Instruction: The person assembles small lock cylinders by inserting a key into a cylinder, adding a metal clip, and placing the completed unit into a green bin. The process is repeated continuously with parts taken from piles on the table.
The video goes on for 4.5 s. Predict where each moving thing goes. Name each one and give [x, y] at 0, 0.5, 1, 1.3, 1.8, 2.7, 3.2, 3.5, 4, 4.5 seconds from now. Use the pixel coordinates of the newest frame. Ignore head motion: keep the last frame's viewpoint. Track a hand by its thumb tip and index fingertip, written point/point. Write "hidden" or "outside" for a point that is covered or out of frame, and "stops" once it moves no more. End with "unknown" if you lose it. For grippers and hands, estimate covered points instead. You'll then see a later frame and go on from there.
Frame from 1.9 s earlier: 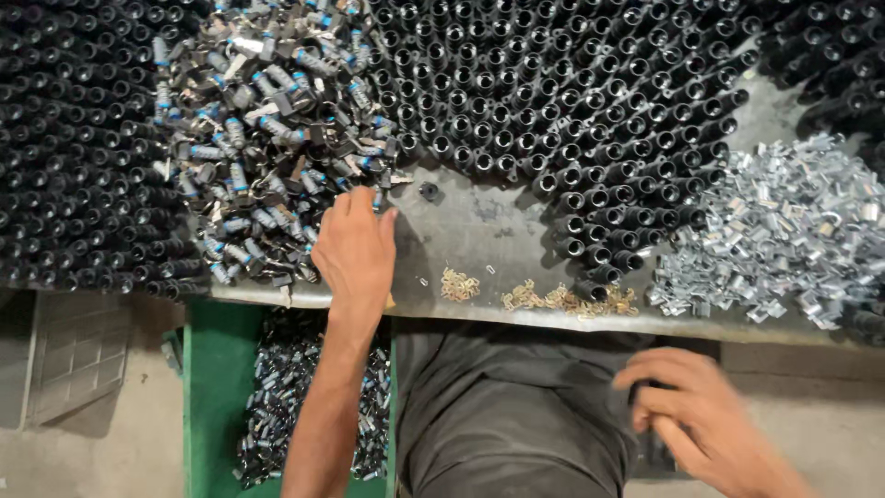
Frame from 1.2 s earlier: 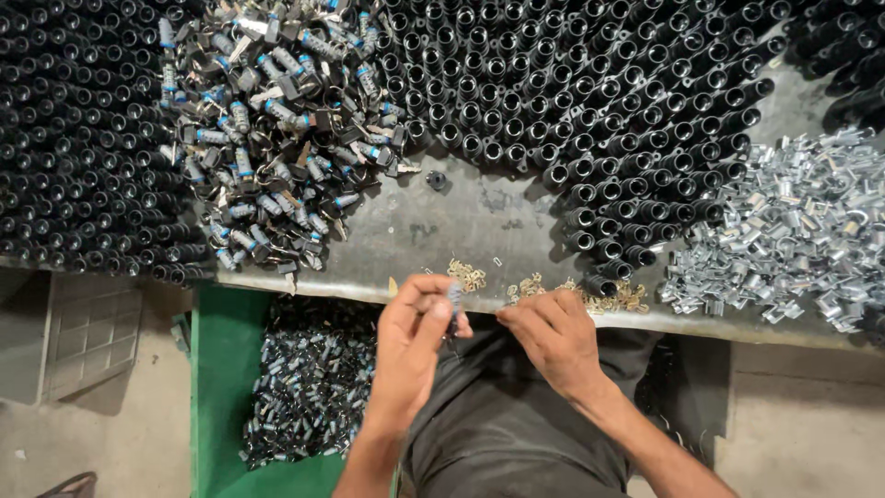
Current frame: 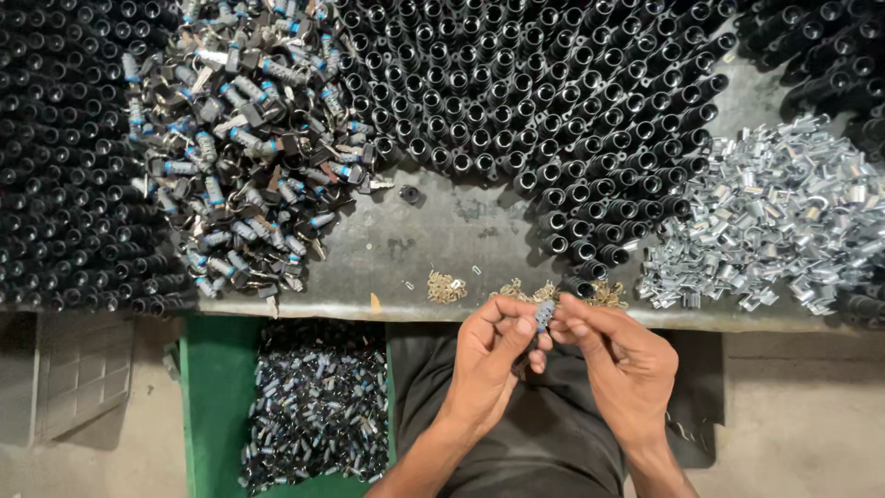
grey lock cylinder with key: [543, 315] [533, 312] [547, 317] [584, 339] [573, 305] hidden hidden hidden hidden hidden
grey lock cylinder with key: [321, 220] [321, 220] [321, 220] [321, 220] [321, 220] [321, 220] [322, 222] [331, 232] [435, 292] [451, 298]
black tubular lock housing: [556, 245] [556, 245] [556, 245] [556, 245] [543, 281] [526, 331] hidden hidden hidden hidden
left hand: [526, 321]/[536, 317] [518, 321]/[525, 314] [532, 327]/[537, 317] [563, 329]/[557, 323] [542, 294]/[545, 263] [492, 327]/[514, 298] [337, 227]/[316, 221] [341, 238]/[328, 229] [436, 308]/[439, 291] [445, 309]/[452, 299]
right hand: [577, 327]/[575, 300] [563, 318]/[564, 304] [569, 327]/[577, 319] [588, 332]/[574, 318] [583, 324]/[565, 290] [506, 334]/[510, 321] [630, 416]/[638, 408] [509, 340]/[502, 304] [500, 319]/[500, 306] [494, 301]/[492, 287]

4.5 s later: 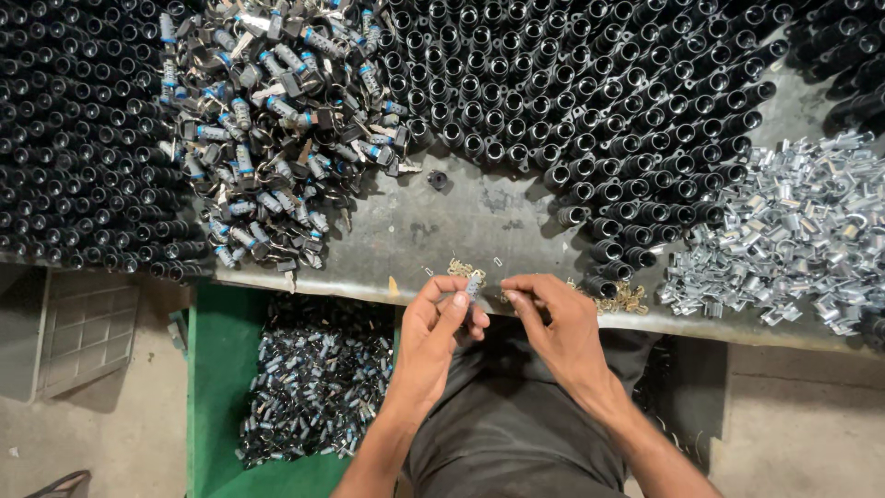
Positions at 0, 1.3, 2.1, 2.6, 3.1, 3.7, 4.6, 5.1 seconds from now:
grey lock cylinder with key: [473, 286] [492, 292] [501, 298] [450, 277] [486, 294] [532, 300] [628, 313] [529, 313]
black tubular lock housing: [574, 214] [574, 214] [574, 214] [574, 214] [574, 214] [574, 214] [555, 220] [513, 316]
left hand: [463, 298]/[470, 289] [482, 303]/[491, 289] [484, 306]/[498, 296] [433, 284]/[453, 269] [471, 302]/[480, 294] [517, 311]/[523, 306] [581, 240]/[579, 228] [517, 324]/[541, 305]
right hand: [513, 294]/[511, 280] [508, 299]/[515, 287] [527, 300]/[528, 290] [510, 316]/[509, 282] [518, 316]/[519, 303] [542, 313]/[553, 306] [620, 312]/[606, 288] [545, 334]/[544, 313]

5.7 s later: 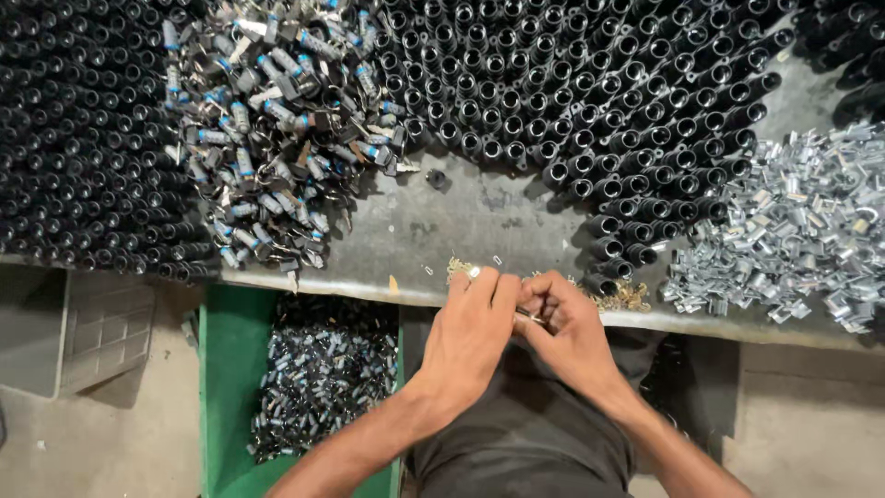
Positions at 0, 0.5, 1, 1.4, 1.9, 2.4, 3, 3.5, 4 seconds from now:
grey lock cylinder with key: hidden hidden [388, 221] [474, 281] [516, 300] [715, 362] [575, 312] hidden hidden
black tubular lock housing: hidden hidden [605, 269] [605, 269] [605, 269] [586, 290] [545, 305] [534, 319] hidden
left hand: [500, 315]/[509, 293] [370, 174]/[365, 146] [389, 233]/[384, 216] [454, 280]/[474, 265] [505, 314]/[506, 294] [596, 312]/[592, 288] [545, 324]/[571, 296] [512, 318]/[533, 301] [399, 178]/[391, 145]
right hand: [512, 323]/[519, 307] [663, 421]/[644, 413] [509, 321]/[500, 304] [523, 306]/[526, 296] [532, 306]/[546, 300] [725, 372]/[697, 352] [580, 322]/[579, 296] [538, 322]/[547, 317] [617, 415]/[609, 382]

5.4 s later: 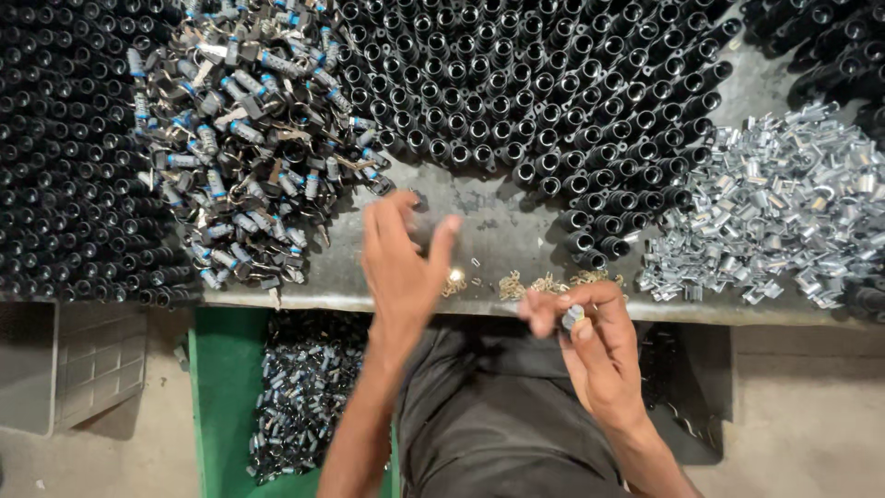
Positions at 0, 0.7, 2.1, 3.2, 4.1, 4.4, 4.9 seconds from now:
grey lock cylinder with key: [573, 318] hidden [523, 298] hidden hidden hidden hidden
grey lock cylinder with key: hidden hidden hidden [357, 230] [470, 299] [495, 309] [543, 294]
black tubular lock housing: [416, 202] hidden [414, 198] [629, 375] hidden hidden hidden
left hand: [448, 225]/[416, 208] [508, 325]/[498, 284] [433, 207]/[413, 188] [539, 388]/[533, 354] [457, 303]/[474, 286] [485, 315]/[491, 308] [472, 179]/[462, 171]
right hand: [574, 326]/[564, 311] [864, 293]/[829, 292] [514, 308]/[503, 293] [631, 403]/[621, 370] [490, 303]/[494, 292] [507, 311]/[499, 294] [539, 290]/[527, 283]

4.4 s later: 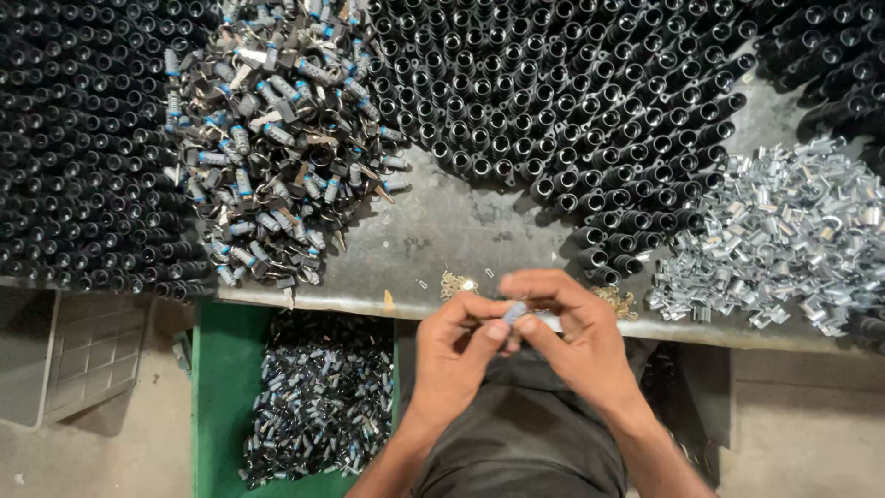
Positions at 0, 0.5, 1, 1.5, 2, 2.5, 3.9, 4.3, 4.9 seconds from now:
grey lock cylinder with key: [514, 314] [559, 302] [533, 303] hidden hidden hidden hidden hidden hidden
grey lock cylinder with key: [396, 184] [396, 184] [396, 184] [396, 184] [395, 182] [531, 321] hidden hidden hidden
grey lock cylinder with key: hidden hidden hidden hidden hidden hidden [311, 217] [316, 243] [259, 222]
black tubular lock housing: [481, 170] [482, 174] [511, 305] [520, 314] hidden hidden hidden hidden hidden
left hand: [502, 320]/[507, 313] [492, 187]/[483, 178] [518, 313]/[527, 285] [512, 322]/[535, 300] [412, 215]/[405, 200] [415, 213]/[414, 200] [312, 218]/[303, 211] [316, 245]/[310, 237] [263, 229]/[224, 211]
right hand: [522, 317]/[515, 300] [553, 299]/[541, 291] [540, 314]/[533, 298] [530, 331]/[544, 322] [558, 386]/[549, 351] [545, 298]/[512, 281] outside [456, 276]/[435, 255] [240, 141]/[224, 89]

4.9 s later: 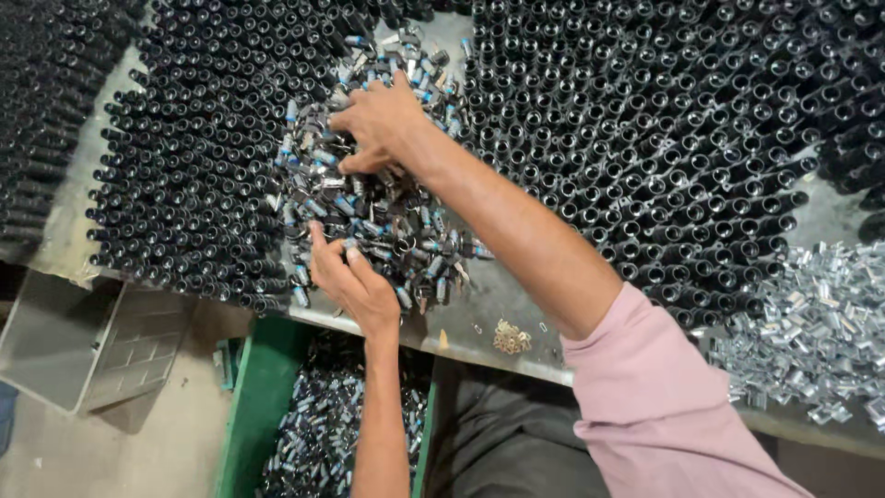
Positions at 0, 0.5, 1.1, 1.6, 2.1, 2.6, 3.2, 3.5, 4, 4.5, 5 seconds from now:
grey lock cylinder with key: [350, 246] [360, 243] [371, 243] [413, 277] [495, 352] [536, 387] [580, 394] [624, 394] [563, 394] hidden hidden
black tubular lock housing: hidden hidden hidden hidden [545, 300] [545, 300] [545, 300] [560, 304] [564, 388] [619, 420] hidden
pile of lock cylinders with keys: [373, 173] [374, 177] [389, 173] [425, 211] stops
left hand: [353, 252]/[322, 232] [363, 247]/[358, 239] [372, 245]/[366, 237] [413, 291]/[418, 270] [487, 369]/[489, 346] [520, 391]/[535, 384] [573, 401]/[566, 394] [561, 312]/[548, 305] [557, 398]/[573, 378] [579, 426]/[591, 400] [471, 338]/[453, 337]
right hand: [344, 175]/[338, 132] [373, 162]/[389, 135] [391, 163]/[406, 118] [564, 356]/[557, 332] [541, 402]/[546, 365] [560, 396]/[565, 383] [586, 397]/[574, 378] [618, 385]/[608, 377] [578, 412]/[576, 389] [594, 430]/[612, 416] [583, 427]/[581, 391]

